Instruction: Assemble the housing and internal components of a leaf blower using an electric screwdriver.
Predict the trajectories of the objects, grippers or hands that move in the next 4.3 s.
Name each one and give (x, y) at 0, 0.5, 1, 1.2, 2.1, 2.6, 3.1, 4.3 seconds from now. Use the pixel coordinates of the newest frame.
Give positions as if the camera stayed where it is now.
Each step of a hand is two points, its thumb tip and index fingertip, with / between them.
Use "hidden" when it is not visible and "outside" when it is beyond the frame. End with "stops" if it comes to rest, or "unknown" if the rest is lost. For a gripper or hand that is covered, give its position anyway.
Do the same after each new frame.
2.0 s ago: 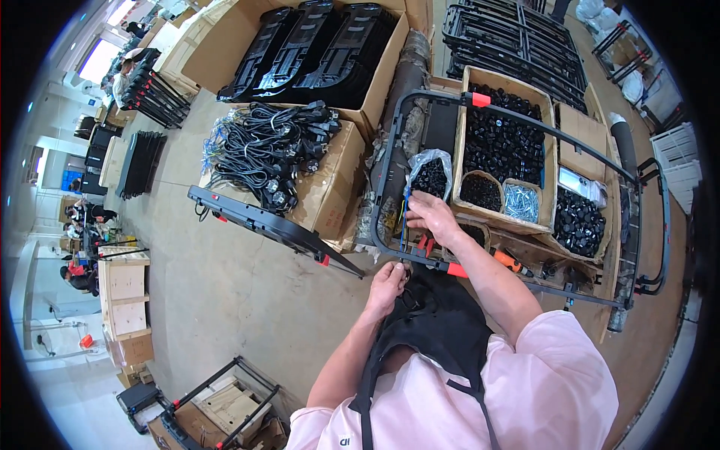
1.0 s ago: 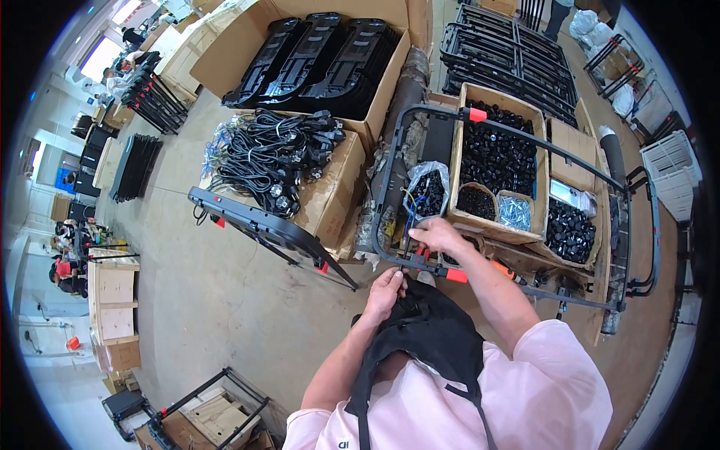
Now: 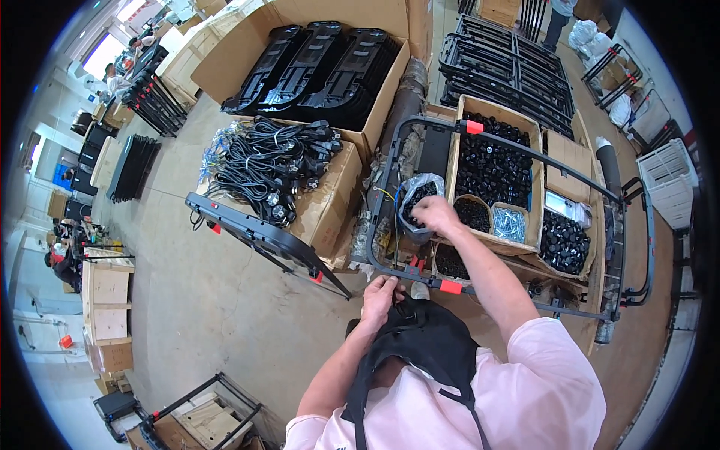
small black plastic cable clip: hidden hidden (433, 203) (433, 217) (413, 297) (397, 284) (394, 289) (384, 283)
right hand: (415, 212)/(417, 212) (426, 203)/(427, 193) (432, 198)/(434, 192) (436, 213)/(435, 211) (418, 295)/(413, 294) (401, 280)/(394, 279) (399, 290)/(397, 284) (389, 286)/(384, 281)

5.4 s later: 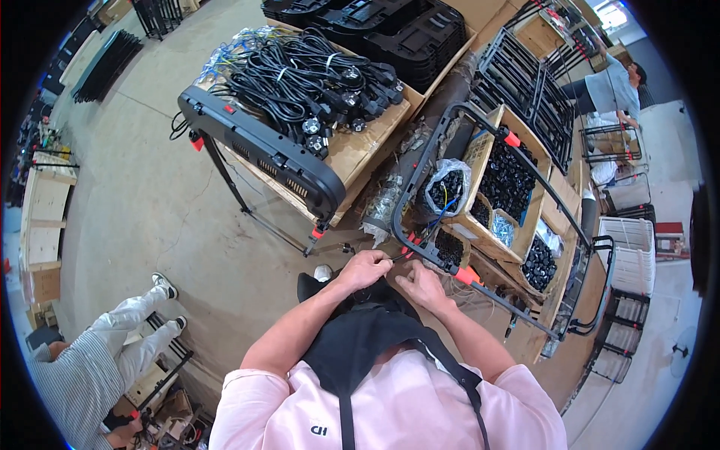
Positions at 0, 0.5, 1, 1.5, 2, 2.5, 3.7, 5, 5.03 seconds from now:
black power cord with blue and yellow wire ends: (421, 238) (423, 242) (426, 241) (431, 238) (423, 234) (428, 240) (436, 237) (450, 226) (453, 227)
red-handled pliers: (413, 242) (413, 242) (409, 293) (408, 289) (410, 292) (402, 288) (403, 284) (421, 246) (421, 246)
left hand: (389, 263)/(385, 266) (387, 267)/(387, 273) (395, 261)/(397, 268) (390, 258)/(389, 265) (389, 253)/(389, 254) (424, 230)/(411, 220) (422, 225)/(405, 222) (409, 224)/(392, 225) (411, 225)/(394, 226)
right hand: (398, 278)/(408, 267) (400, 248)/(402, 255) (398, 304)/(412, 286) (395, 304)/(408, 278) (390, 308)/(415, 277) (387, 295)/(412, 270) (380, 290)/(397, 263) (389, 263)/(386, 260) (392, 265)/(389, 260)

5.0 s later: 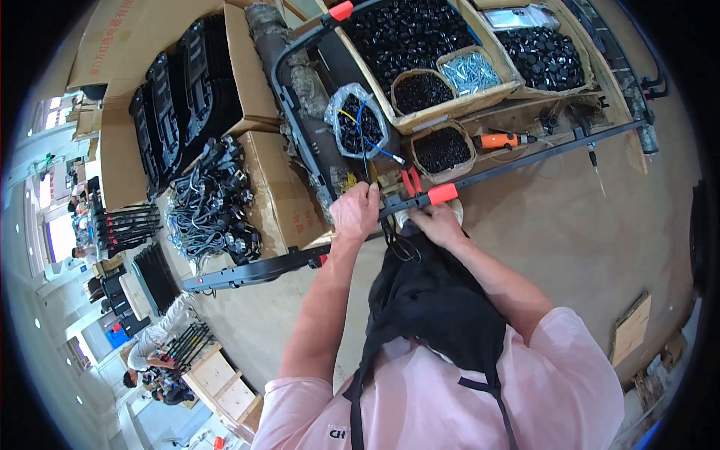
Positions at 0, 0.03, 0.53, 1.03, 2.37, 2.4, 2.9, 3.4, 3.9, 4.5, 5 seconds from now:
black power cord with blue and yellow wire ends: (369, 182) (373, 179) (382, 173) (384, 173) (376, 128) stops
black vented plastic housing cover: hidden hidden hidden hidden (159, 104) (168, 102) (345, 112) (342, 117) (329, 115) stops
left hand: (376, 185)/(368, 199) (378, 185)/(370, 198) (387, 179)/(379, 192) (393, 179)/(384, 188) (155, 179)/(153, 166) (174, 181)/(173, 166) (362, 201)/(334, 192) (359, 205)/(337, 192) (418, 158)/(418, 147) (447, 166)/(461, 161) (454, 153)/(451, 155)
right hand: (411, 217)/(414, 211) (404, 225)/(407, 216) (388, 224)/(392, 231) (398, 217)/(404, 218) (394, 160)/(393, 145) (378, 143)/(378, 129) (365, 137)/(363, 134) (364, 144)/(364, 141) (489, 87)/(483, 84) (527, 206)/(521, 208) (491, 142)/(487, 147)

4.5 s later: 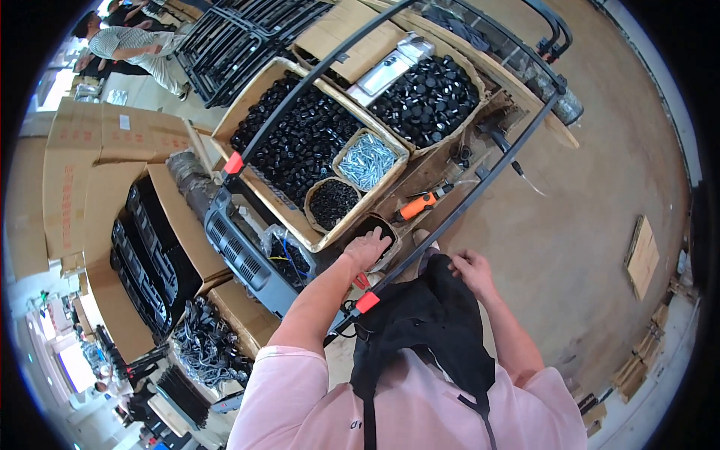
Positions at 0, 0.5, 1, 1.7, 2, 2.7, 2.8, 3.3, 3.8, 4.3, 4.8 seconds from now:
orange power screwdriver: (419, 206) (414, 202) (420, 186) (501, 263) (450, 257) (318, 271) (298, 270) (226, 286) (226, 288) (227, 283) (265, 301)
handful of small black screws: hidden hidden (374, 247) (364, 250) (357, 265) (321, 274) (311, 272) (303, 287) (310, 286) (310, 281) (314, 295)
left hand: (374, 253)/(384, 242) (375, 239)/(374, 240) (377, 232)/(384, 234) (358, 236)/(368, 233) (339, 247)/(351, 244) (296, 261)/(305, 255) (288, 263)/(296, 255) (286, 280)/(292, 270) (291, 276)/(295, 266) (290, 273)/(293, 263) (291, 288)/(299, 283)
right hand: (453, 257)/(450, 259) (404, 209)/(404, 213) (412, 187)/(418, 187) (483, 256)/(475, 230) (426, 262)/(417, 220) (326, 272)/(307, 236) (305, 274)/(286, 238) (236, 295)/(218, 273) (237, 298)/(224, 282) (238, 295)/(227, 283) (274, 315)/(250, 291)

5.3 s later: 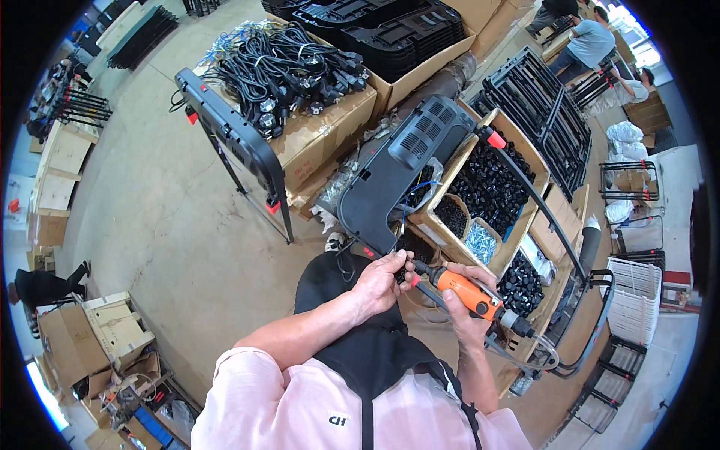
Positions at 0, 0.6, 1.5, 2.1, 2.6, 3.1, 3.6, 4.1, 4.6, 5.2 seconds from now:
orange power screwdriver: (469, 295) (467, 302) (413, 282) (409, 278) (422, 278) (409, 282) (388, 255) (379, 251) (383, 247) (398, 245)
handful of small black screws: (399, 276) hidden hidden (350, 260) (352, 267) (357, 266) (355, 268) (343, 261) (340, 262) (350, 244)
left hand: (401, 250)/(410, 256) (380, 245)/(389, 248) (385, 234)/(391, 232) (360, 237)/(370, 243) (359, 244)/(367, 248) (361, 240)/(368, 248) (357, 244)/(368, 251) (345, 238)/(355, 245) (345, 237)/(355, 246) (351, 218)/(363, 224)
right hand: (446, 293)/(466, 269) (446, 295)/(469, 276) (394, 280)/(408, 259) (390, 276)/(399, 261) (397, 275)/(412, 251) (383, 278)/(399, 254) (366, 255)/(377, 231) (359, 252)/(365, 233) (362, 251)/(369, 229) (373, 245)/(389, 218)

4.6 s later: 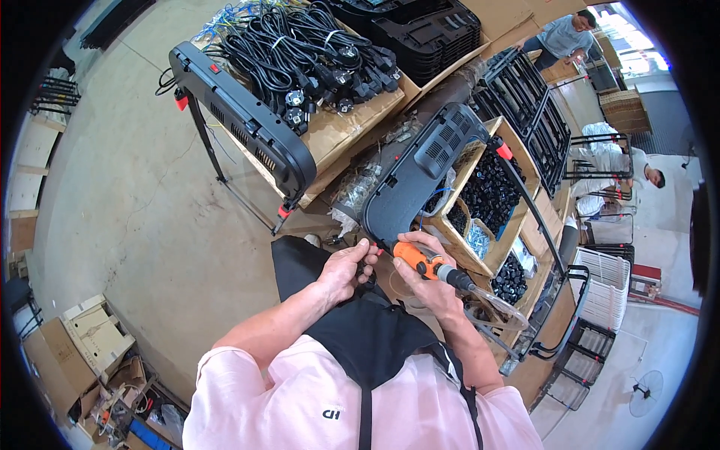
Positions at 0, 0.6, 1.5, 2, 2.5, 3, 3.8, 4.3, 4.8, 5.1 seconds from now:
orange power screwdriver: (422, 261) (444, 262) (427, 207) (419, 201) (424, 202) (506, 217) (535, 148) (523, 141) (522, 136) (521, 134)
handful of small black screws: (361, 268) (375, 250) (375, 255) (371, 250) (362, 241) (424, 207) (470, 210) (471, 207) (468, 185) (470, 167)
left hand: (366, 242)/(376, 251) (376, 224)/(387, 231) (388, 234)/(396, 238) (380, 227)/(389, 232) (367, 213)/(376, 225) (427, 183)/(437, 190) (468, 194)/(476, 203) (473, 194)/(479, 198) (473, 169)/(476, 175) (472, 147)/(477, 154)
right hand: (400, 264)/(408, 243) (419, 262)/(435, 235) (400, 204)/(412, 182) (393, 204)/(400, 183) (399, 205)/(410, 183) (483, 214)/(499, 193) (524, 141)/(530, 132) (511, 138)/(514, 130) (510, 135)/(512, 128) (508, 133)/(510, 125)

